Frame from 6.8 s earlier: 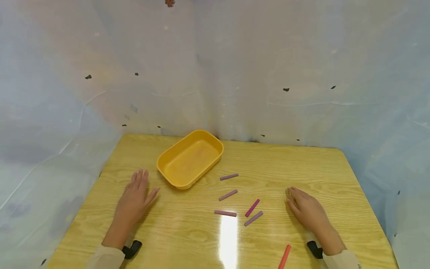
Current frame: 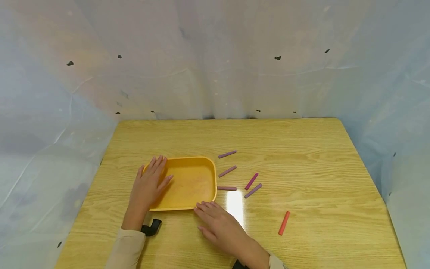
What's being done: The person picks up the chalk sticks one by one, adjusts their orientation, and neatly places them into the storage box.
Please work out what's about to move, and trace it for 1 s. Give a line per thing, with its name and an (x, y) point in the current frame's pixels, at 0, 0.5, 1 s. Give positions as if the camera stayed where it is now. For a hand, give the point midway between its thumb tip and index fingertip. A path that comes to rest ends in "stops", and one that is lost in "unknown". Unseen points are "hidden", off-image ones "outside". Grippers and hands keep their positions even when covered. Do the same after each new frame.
right hand: (193, 220) (192, 222) (221, 192)

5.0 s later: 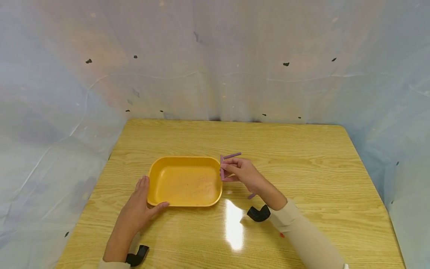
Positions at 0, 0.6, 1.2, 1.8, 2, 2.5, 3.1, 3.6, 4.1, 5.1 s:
mauve chalk stick: (222, 167) (202, 166) (183, 170) (172, 171) (169, 173) (166, 176) (163, 179) stops
right hand: (219, 166) (199, 165) (180, 170) (168, 171) (165, 173) (161, 175) (157, 180) stops

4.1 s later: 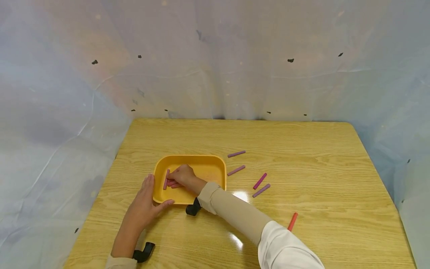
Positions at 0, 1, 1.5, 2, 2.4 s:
right hand: (163, 179) (164, 178) (161, 180) (169, 178) (185, 173)

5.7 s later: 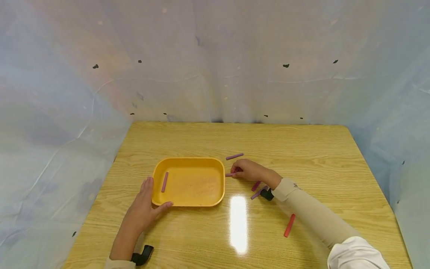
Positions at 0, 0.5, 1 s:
mauve chalk stick: (234, 174) (236, 166) (238, 156)
right hand: (230, 176) (233, 167) (237, 157)

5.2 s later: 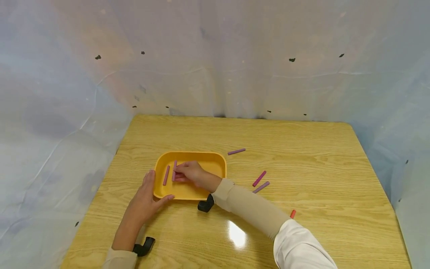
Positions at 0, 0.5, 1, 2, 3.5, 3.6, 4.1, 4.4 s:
right hand: (170, 170) (168, 173) (168, 175) (168, 176) (164, 173) (164, 174) (172, 172) (182, 171)

